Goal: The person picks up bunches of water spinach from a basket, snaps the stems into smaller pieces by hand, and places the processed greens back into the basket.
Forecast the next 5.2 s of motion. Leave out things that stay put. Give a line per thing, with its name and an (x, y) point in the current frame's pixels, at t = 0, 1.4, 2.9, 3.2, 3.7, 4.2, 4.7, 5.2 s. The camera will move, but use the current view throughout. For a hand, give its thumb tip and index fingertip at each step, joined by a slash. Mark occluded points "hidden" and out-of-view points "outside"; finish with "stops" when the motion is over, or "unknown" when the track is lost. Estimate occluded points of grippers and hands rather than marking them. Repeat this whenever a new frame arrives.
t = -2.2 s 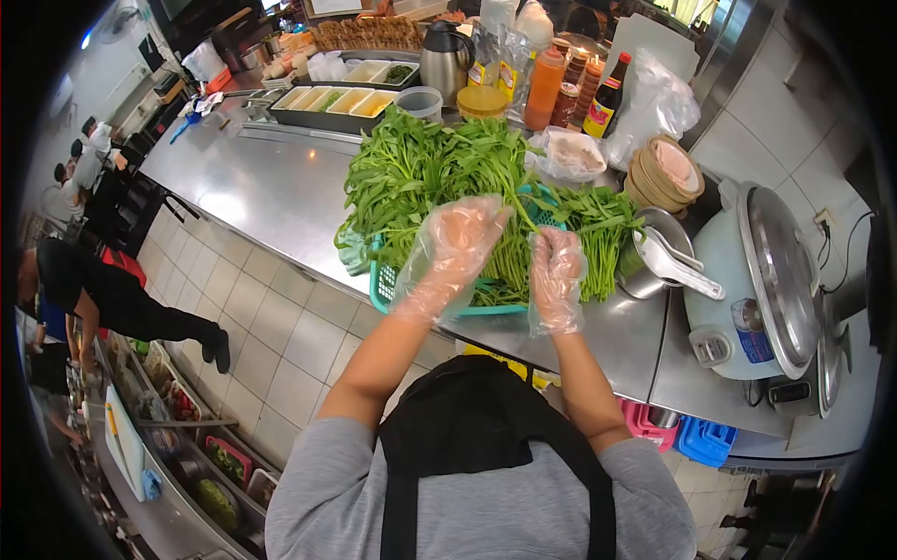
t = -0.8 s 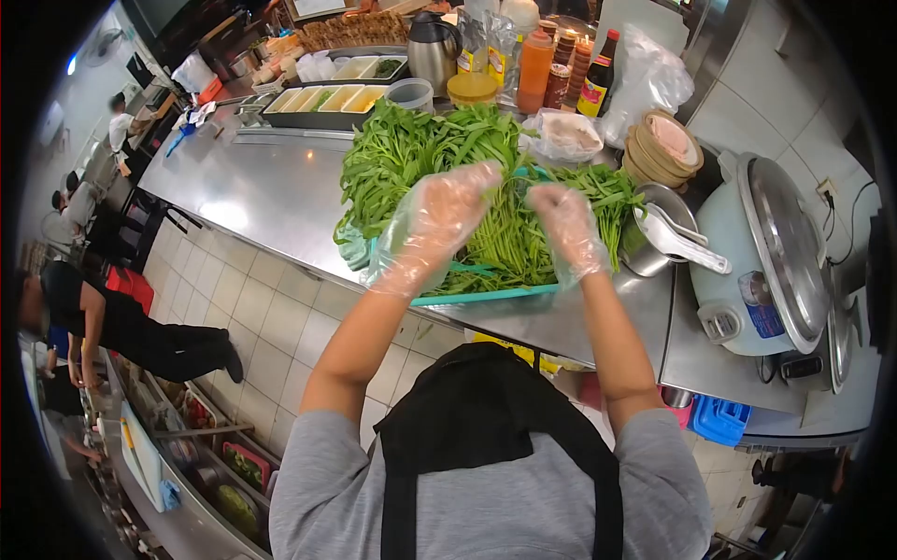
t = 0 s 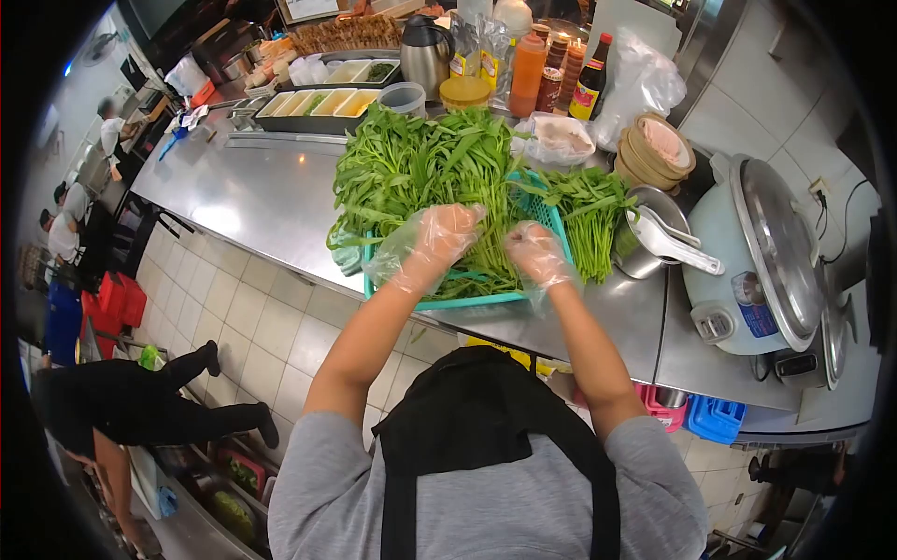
water spinach stalk: hidden (511, 165) (537, 127) (544, 120) (504, 150) (509, 150) (498, 165) (495, 182)
handful of green stem pieces: hidden hidden hidden (477, 197) (496, 194) (503, 199) (495, 197) hidden
left hand: (480, 232)/(479, 215) (478, 195)/(463, 202) (484, 213)/(487, 185) (491, 192)/(488, 171) (517, 194)/(517, 178) (518, 199)/(512, 192) (495, 196)/(494, 173) (484, 201)/(487, 189)
right hand: (510, 239)/(517, 241) (542, 212)/(545, 206) (563, 206)/(561, 192) (566, 207)/(563, 192) (535, 212)/(530, 208) (529, 219)/(523, 218) (535, 221)/(531, 221) (543, 222)/(541, 217)

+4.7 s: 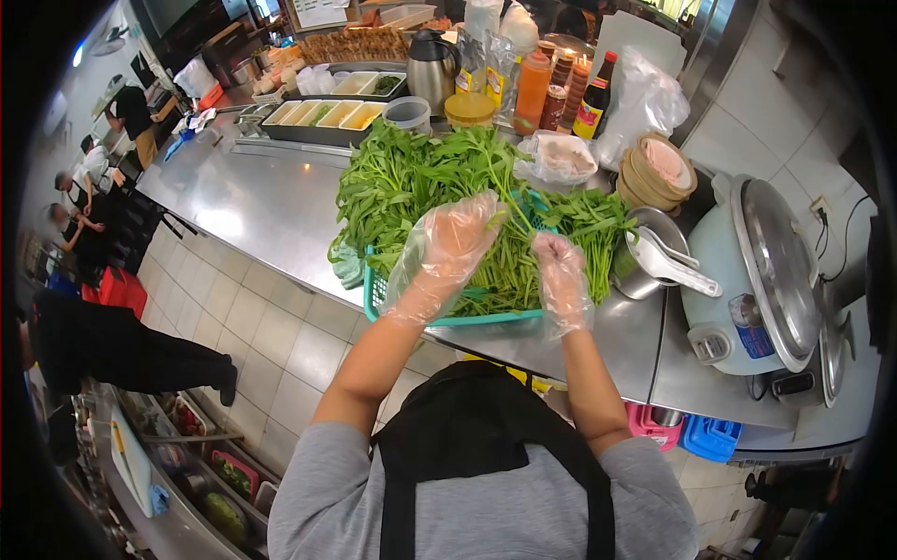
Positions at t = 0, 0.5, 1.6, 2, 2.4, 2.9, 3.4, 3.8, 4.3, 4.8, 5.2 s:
water spinach stalk: (499, 186) (495, 204) (446, 186) hidden hidden hidden hidden hidden hidden hidden hidden
water spinach stalk: hidden hidden hidden hidden (496, 178) (494, 184) (493, 194) (494, 182) (481, 184) (415, 213) hidden
handful of green stem pieces: (495, 218) hidden hidden (387, 168) (460, 195) (459, 200) (461, 208) (482, 219) (466, 205) (448, 191) (432, 179)
left hand: (495, 218)/(494, 195) (484, 222)/(487, 210) (476, 199)/(479, 189) (410, 147)/(425, 166) (486, 192)/(465, 177) (473, 201)/(466, 197) (471, 206)/(464, 184) (495, 221)/(491, 201) (483, 223)/(494, 208) (487, 226)/(499, 207) (450, 175)/(443, 170)
right hand: (534, 243)/(530, 243) (541, 244)/(540, 239) (535, 200)/(532, 204) (510, 229)/(515, 226) (522, 214)/(525, 214) (523, 218)/(544, 190) (509, 238)/(508, 226) (512, 241)/(513, 237) (513, 242)/(515, 240) (524, 209)/(521, 210) (502, 239)/(515, 236)

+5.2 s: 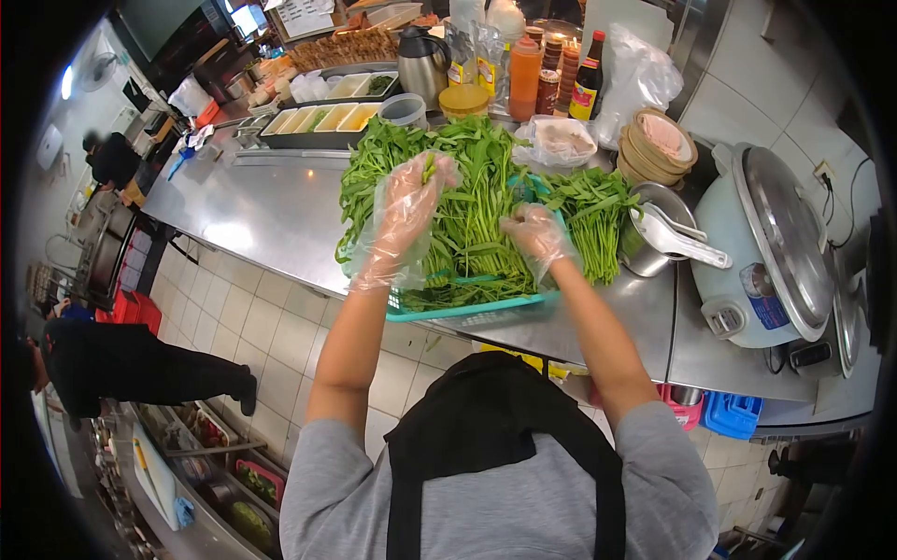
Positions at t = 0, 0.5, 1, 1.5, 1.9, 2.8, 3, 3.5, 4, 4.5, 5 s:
water spinach stalk: hidden (497, 168) (428, 126) (480, 137) (479, 147) (495, 144) (493, 148) (496, 162) (431, 185) hidden hidden
handful of green stem pieces: (429, 169) (488, 207) (420, 155) (468, 183) (485, 193) (491, 199) (496, 200) (474, 185) (450, 170) (424, 154) hidden
left hand: (446, 164)/(439, 160) (507, 215)/(493, 200) (450, 152)/(437, 152) (478, 189)/(467, 168) (486, 194)/(480, 175) (506, 200)/(501, 190) (508, 209)/(499, 206) (485, 212)/(482, 193) (495, 191)/(506, 165) (448, 151)/(449, 146) (483, 218)/(473, 194)
right hand: (505, 224)/(518, 221) (502, 226)/(514, 224) (493, 212)/(502, 184) (510, 203)/(509, 200) (519, 213)/(516, 208) (524, 213)/(509, 213) (519, 218)/(508, 221) (535, 216)/(534, 205) (519, 174)/(521, 181) (492, 230)/(499, 228) (518, 202)/(523, 191)

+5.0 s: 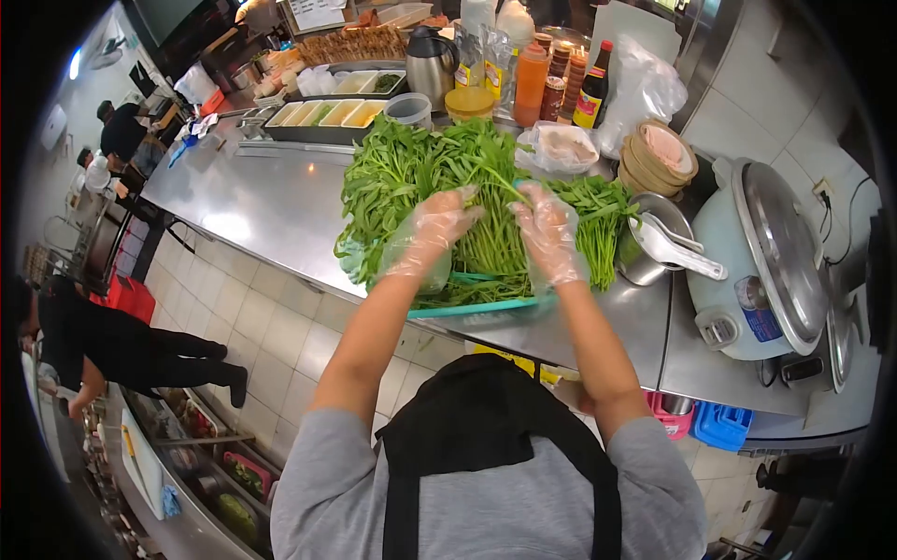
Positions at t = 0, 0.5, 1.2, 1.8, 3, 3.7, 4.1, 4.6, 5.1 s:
water spinach stalk: (493, 172) (533, 127) (492, 149) (453, 192) hidden hidden hidden hidden hidden
water spinach stalk: hidden hidden hidden hidden (488, 209) (515, 165) (544, 133) (506, 157) (503, 163)
handful of green stem pieces: hidden hidden hidden hidden (432, 149) (471, 183) (487, 186) (498, 181) (508, 196)
left hand: (483, 219)/(475, 196) (481, 211)/(475, 186) (498, 187)/(500, 158) (493, 206)/(498, 201) (458, 147)/(452, 152) (490, 192)/(480, 183) (499, 181)/(493, 158) (510, 182)/(505, 170) (510, 200)/(503, 184)
right hand: (520, 206)/(525, 195) (583, 195)/(577, 186) (537, 217)/(527, 206) (530, 218)/(528, 210) (495, 244)/(503, 244) (582, 186)/(577, 187) (595, 198)/(588, 198) (544, 218)/(538, 216) (551, 217)/(550, 212)

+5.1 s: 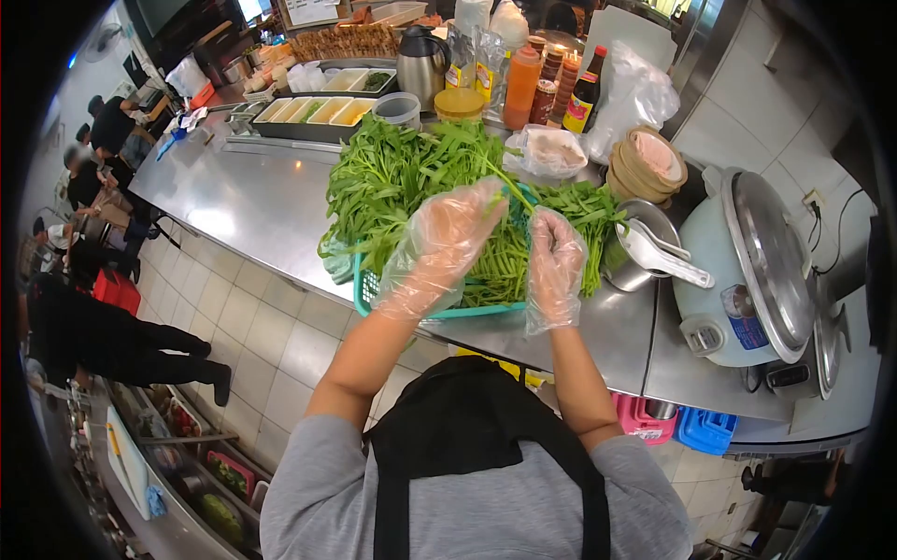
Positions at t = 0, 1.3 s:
water spinach stalk: (491, 167) (423, 202)
right hand: (537, 223)/(536, 217) (516, 204)/(515, 204)

